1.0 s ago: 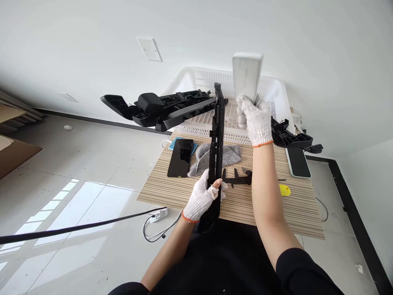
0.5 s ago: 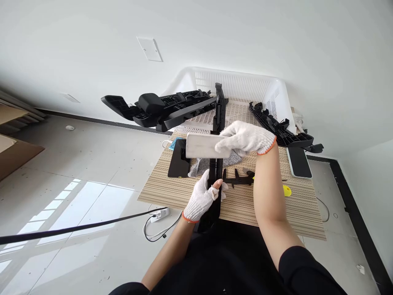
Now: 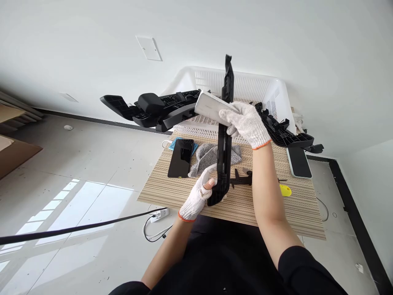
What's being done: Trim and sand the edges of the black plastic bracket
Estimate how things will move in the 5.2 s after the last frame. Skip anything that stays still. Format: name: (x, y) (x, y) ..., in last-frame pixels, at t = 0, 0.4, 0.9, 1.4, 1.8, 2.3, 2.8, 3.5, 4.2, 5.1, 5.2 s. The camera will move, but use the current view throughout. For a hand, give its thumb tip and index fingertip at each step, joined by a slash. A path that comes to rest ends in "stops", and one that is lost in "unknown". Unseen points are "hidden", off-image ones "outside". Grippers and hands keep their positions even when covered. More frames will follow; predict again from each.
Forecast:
long black plastic bracket: (225, 133) (226, 135) (225, 137) (225, 126) (219, 123) (217, 124) (215, 123) (216, 123) stops
white and gray-green sanding block: (216, 109) (219, 106) (222, 104) (231, 89) (234, 107) (229, 110) (227, 110) (229, 107) (235, 100) (228, 105) (223, 106)
right hand: (215, 110)/(223, 116) (217, 105)/(226, 113) (218, 104)/(227, 112) (232, 95)/(236, 92) (243, 97)/(244, 96) (232, 103)/(238, 95) (231, 102)/(237, 96) (231, 101)/(235, 97) (236, 98)/(242, 92) (232, 97)/(240, 100) (230, 98)/(237, 103)

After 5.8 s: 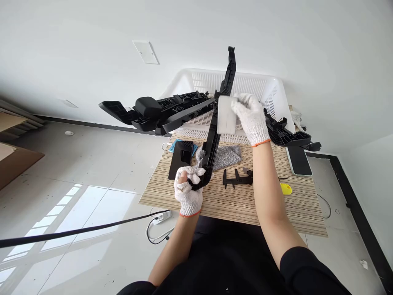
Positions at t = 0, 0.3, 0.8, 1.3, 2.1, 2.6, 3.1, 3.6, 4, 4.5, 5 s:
white and gray-green sanding block: (227, 115) (225, 125) (227, 106) (221, 109) (232, 104) (222, 108) (222, 107) (222, 108) (223, 106) (225, 104) (221, 113)
right hand: (229, 99)/(231, 101) (223, 108)/(224, 109) (232, 97)/(236, 95) (226, 104)/(234, 95) (230, 99)/(234, 100) (227, 103)/(230, 94) (230, 100)/(229, 98) (230, 98)/(232, 97) (231, 101)/(232, 95) (231, 97)/(237, 103) (229, 102)/(230, 103)

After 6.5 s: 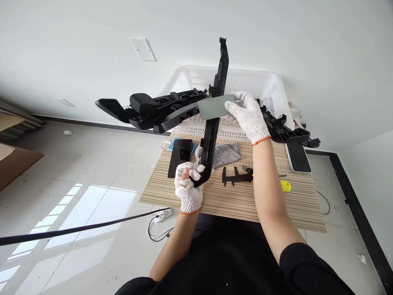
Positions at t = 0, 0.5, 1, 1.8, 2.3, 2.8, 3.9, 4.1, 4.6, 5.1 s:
long black plastic bracket: (213, 121) (214, 121) (214, 123) (212, 117) (214, 114) (211, 117) (209, 114) stops
white and gray-green sanding block: (217, 107) (218, 107) (224, 105) (217, 100) (229, 90) (223, 115) (217, 129) (218, 129) stops
right hand: (228, 98)/(232, 94) (227, 96)/(230, 96) (233, 92)/(233, 91) (216, 107)/(223, 81) (224, 94)/(227, 94) (227, 105)/(227, 97) (222, 127)/(221, 113) (222, 126)/(221, 118) stops

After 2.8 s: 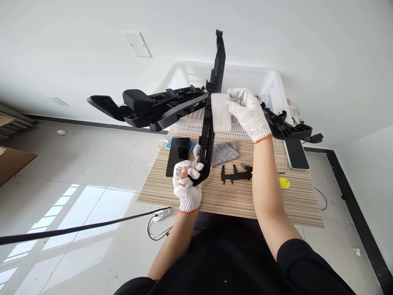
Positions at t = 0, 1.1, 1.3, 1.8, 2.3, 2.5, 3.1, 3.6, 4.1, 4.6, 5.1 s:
white and gray-green sanding block: (222, 112) (215, 127) (216, 126) (216, 124) (217, 124) (215, 133) (217, 127) (216, 132) (213, 139) (212, 140) (217, 111)
right hand: (225, 102)/(225, 94) (220, 124)/(219, 111) (220, 123)/(219, 115) (219, 121)/(219, 112) (219, 121)/(220, 112) (217, 122)/(220, 117) (218, 117)/(218, 112) (218, 122)/(217, 106) (214, 128)/(212, 115) (212, 129)/(210, 116) (230, 108)/(221, 94)

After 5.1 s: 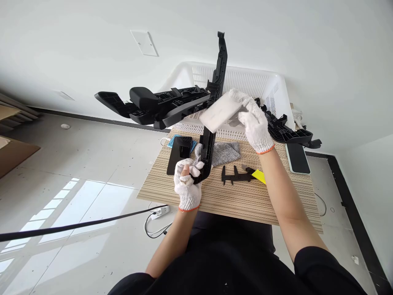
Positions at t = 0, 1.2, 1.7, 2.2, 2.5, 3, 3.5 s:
white and gray-green sanding block: (221, 111) (213, 137) (216, 139) (217, 127) (216, 128) (216, 137) (216, 127)
right hand: (234, 109)/(226, 96) (218, 126)/(214, 110) (219, 126)/(211, 115) (221, 120)/(213, 109) (221, 120)/(214, 109) (219, 125)/(211, 114) (226, 116)/(216, 106)

